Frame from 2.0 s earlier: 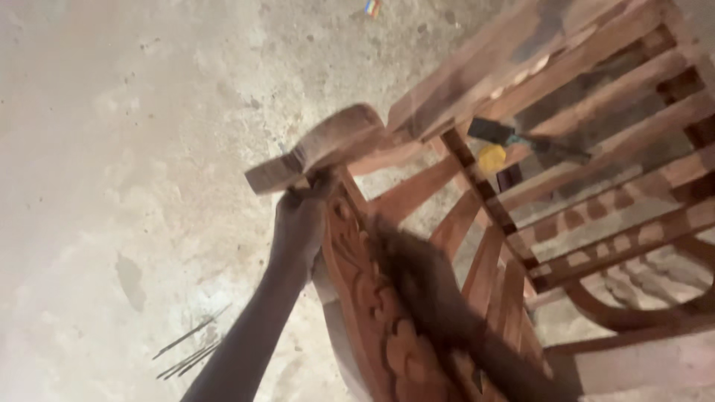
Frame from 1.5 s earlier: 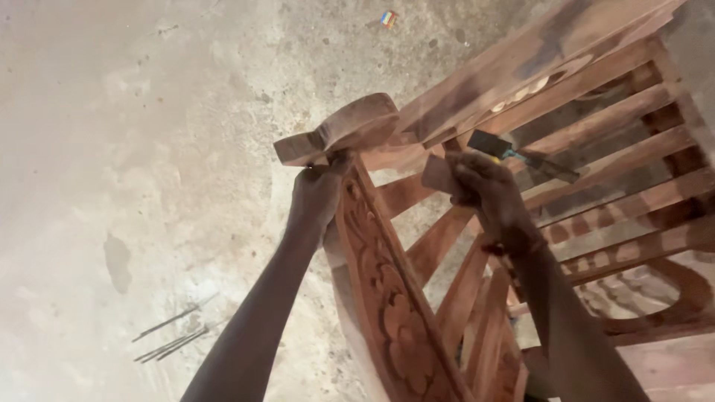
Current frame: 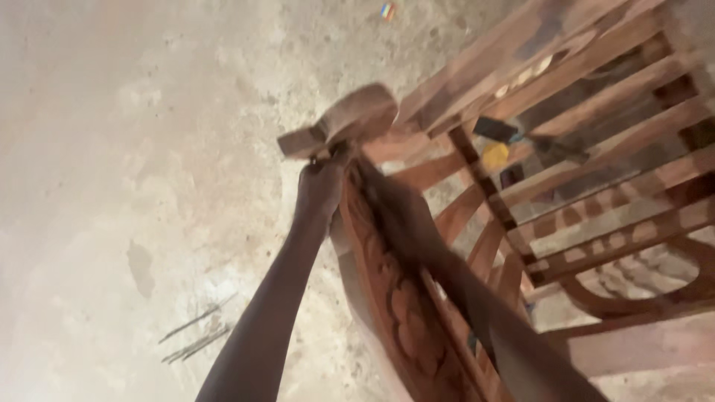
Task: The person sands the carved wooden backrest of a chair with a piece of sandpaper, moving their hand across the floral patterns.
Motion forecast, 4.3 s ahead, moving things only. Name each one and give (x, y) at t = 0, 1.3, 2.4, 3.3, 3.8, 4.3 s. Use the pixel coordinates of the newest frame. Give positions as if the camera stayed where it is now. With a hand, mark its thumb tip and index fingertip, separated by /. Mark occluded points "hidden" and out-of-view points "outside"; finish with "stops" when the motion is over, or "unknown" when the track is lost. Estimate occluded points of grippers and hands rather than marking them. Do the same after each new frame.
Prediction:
folded dark brown sandpaper piece: (366, 170) (363, 199) (387, 221) (411, 283) (406, 281) (397, 247)
left hand: (350, 146)/(352, 169) (352, 157)/(352, 177) (350, 146)/(337, 167) (361, 182)/(335, 202) (356, 178)/(328, 196) (357, 179)/(328, 191)
right hand: (375, 196)/(365, 159) (366, 234)/(358, 200) (391, 239)/(381, 214) (419, 294)/(405, 259) (419, 308)/(408, 273) (411, 282)/(399, 250)

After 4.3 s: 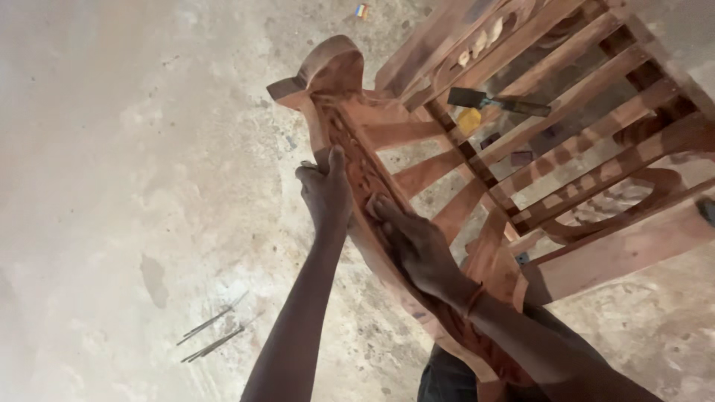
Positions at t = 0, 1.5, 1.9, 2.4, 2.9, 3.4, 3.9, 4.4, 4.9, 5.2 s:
folded dark brown sandpaper piece: (379, 208) (380, 197) (377, 188) (411, 212) (401, 211) (415, 171) (382, 190) (390, 204) (392, 229) (391, 225)
flat reddish-brown sandpaper piece: (308, 165) (312, 147) (315, 141) (318, 141) (319, 159) (314, 161) (317, 156) (322, 159) (317, 163) (316, 161)
left hand: (339, 154)/(318, 170) (338, 139)/(320, 153) (339, 132)/(322, 149) (343, 132)/(324, 147) (342, 151)/(323, 165) (335, 151)/(321, 164) (338, 147)/(323, 158) (343, 151)/(330, 165) (334, 152)/(325, 165) (333, 147)/(323, 160)
right hand: (394, 236)/(380, 210) (396, 213)/(391, 196) (377, 185)/(393, 186) (419, 214)/(432, 205) (405, 211)/(397, 203) (415, 162)/(405, 158) (395, 192)/(384, 177) (395, 208)/(385, 190) (397, 239)/(384, 216) (393, 234)/(381, 213)

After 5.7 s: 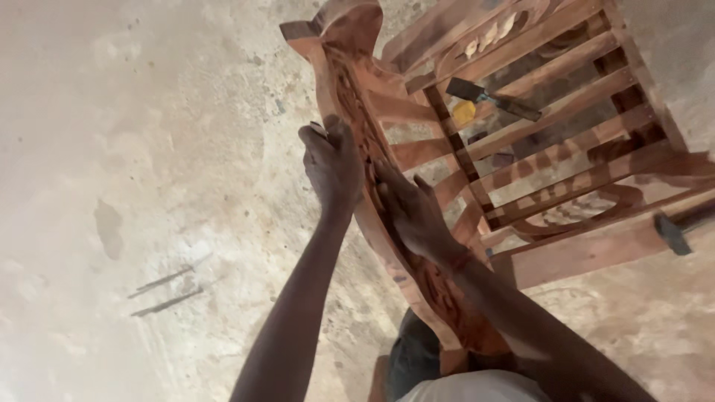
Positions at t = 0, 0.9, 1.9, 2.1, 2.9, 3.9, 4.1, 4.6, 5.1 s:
folded dark brown sandpaper piece: (381, 175) (387, 185) (397, 191) (392, 201) (390, 176) (409, 211) (398, 213) (408, 207) (369, 173)
flat reddish-brown sandpaper piece: (318, 130) (312, 126) (303, 129) (300, 135) (307, 122) (315, 124) (311, 127) (316, 128) (319, 128)
left hand: (343, 126)/(328, 141) (339, 120)/(321, 136) (330, 122)/(314, 139) (326, 122)/(312, 138) (333, 119)/(316, 137) (340, 119)/(324, 134) (340, 120)/(324, 134) (343, 119)/(328, 136) (334, 116)/(328, 137)
right hand: (392, 204)/(382, 176) (394, 212)/(384, 183) (400, 206)/(385, 184) (398, 222)/(385, 197) (392, 193)/(383, 166) (406, 224)/(397, 204) (400, 233)/(393, 210) (410, 208)/(402, 203) (368, 177)/(358, 171)

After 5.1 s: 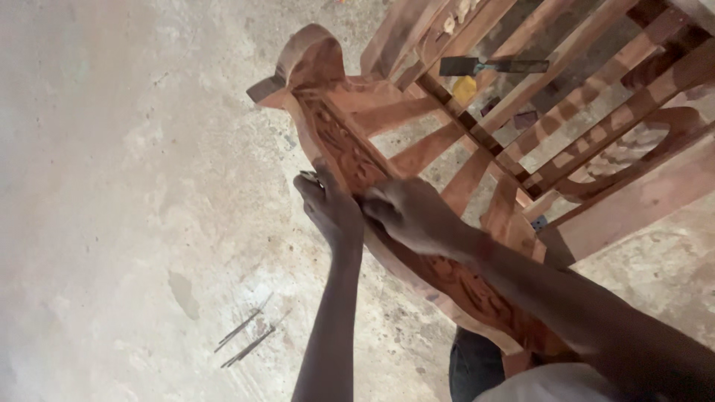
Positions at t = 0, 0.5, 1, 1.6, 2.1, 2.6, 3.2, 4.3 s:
folded dark brown sandpaper piece: (371, 203) (372, 206) (346, 172) (349, 173) (367, 201) (342, 149) (351, 147) (356, 149)
flat reddish-brown sandpaper piece: (311, 176) (309, 182) (305, 183) (309, 184) (313, 183) (320, 187) (322, 186) (327, 184)
left hand: (318, 162)/(325, 179) (318, 166)/(323, 173) (314, 171)/(322, 184) (317, 173)/(328, 184) (319, 167)/(328, 178) (327, 180)/(336, 190) (328, 172)/(340, 189) (333, 170)/(346, 187)
right hand: (370, 209)/(361, 204) (359, 189)/(364, 197) (345, 170)/(346, 177) (349, 179)/(349, 177) (366, 198)/(366, 195) (340, 151)/(359, 160) (346, 142)/(354, 146) (361, 160)/(367, 149)

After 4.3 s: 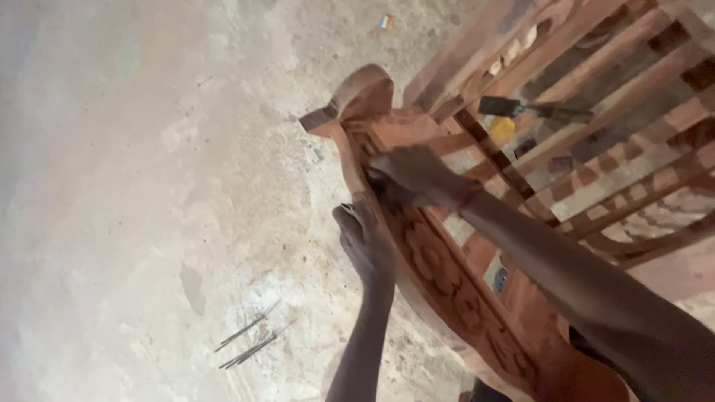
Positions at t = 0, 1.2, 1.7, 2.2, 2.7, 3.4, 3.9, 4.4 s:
folded dark brown sandpaper piece: (377, 176) (441, 190) (408, 202) (397, 204) (398, 208) (409, 182) (458, 156) (417, 190)
flat reddish-brown sandpaper piece: (347, 209) (342, 205) (344, 206) (344, 206) (345, 203) (355, 200) (388, 216) (391, 191)
left hand: (356, 195)/(364, 213) (350, 191)/(358, 210) (351, 193)/(359, 209) (353, 197)/(358, 211) (362, 199)/(351, 191) (363, 192)/(366, 204) (345, 210)/(373, 180) (360, 186)/(390, 158)
right hand: (380, 187)/(387, 177) (432, 190)/(437, 190) (408, 197)/(401, 186) (402, 213)/(392, 198) (407, 210)/(389, 194) (410, 181)/(410, 176) (452, 150)/(470, 142) (413, 205)/(408, 176)

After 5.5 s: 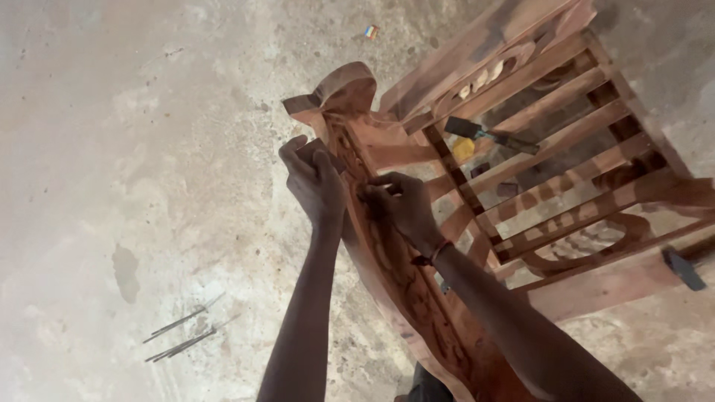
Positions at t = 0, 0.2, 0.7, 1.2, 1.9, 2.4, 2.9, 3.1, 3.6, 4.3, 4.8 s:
folded dark brown sandpaper piece: (373, 200) (367, 200) (366, 206) (370, 209) (384, 215) (377, 212) (375, 205) (375, 203) (382, 214) (383, 208) (386, 214)
flat reddish-brown sandpaper piece: (312, 153) (316, 134) (319, 126) (318, 123) (316, 120) (315, 123) (315, 125) (316, 123) (319, 129) (319, 131) (318, 125)
left hand: (314, 152)/(304, 137) (316, 136)/(309, 121) (313, 121)/(302, 105) (315, 123)/(299, 98) (306, 115)/(283, 90) (309, 118)/(292, 95) (307, 122)/(295, 103) (308, 123)/(297, 107) (310, 121)/(297, 102) (306, 123)/(292, 106) (308, 119)/(278, 94)
right hand: (371, 188)/(370, 184) (366, 192)/(367, 191) (362, 192)/(369, 200) (370, 200)/(373, 203) (377, 206)/(381, 205) (377, 206)/(381, 205) (375, 202)/(383, 204) (377, 199)/(381, 199) (377, 204)/(383, 205) (380, 204)/(379, 199) (381, 205)/(383, 204)

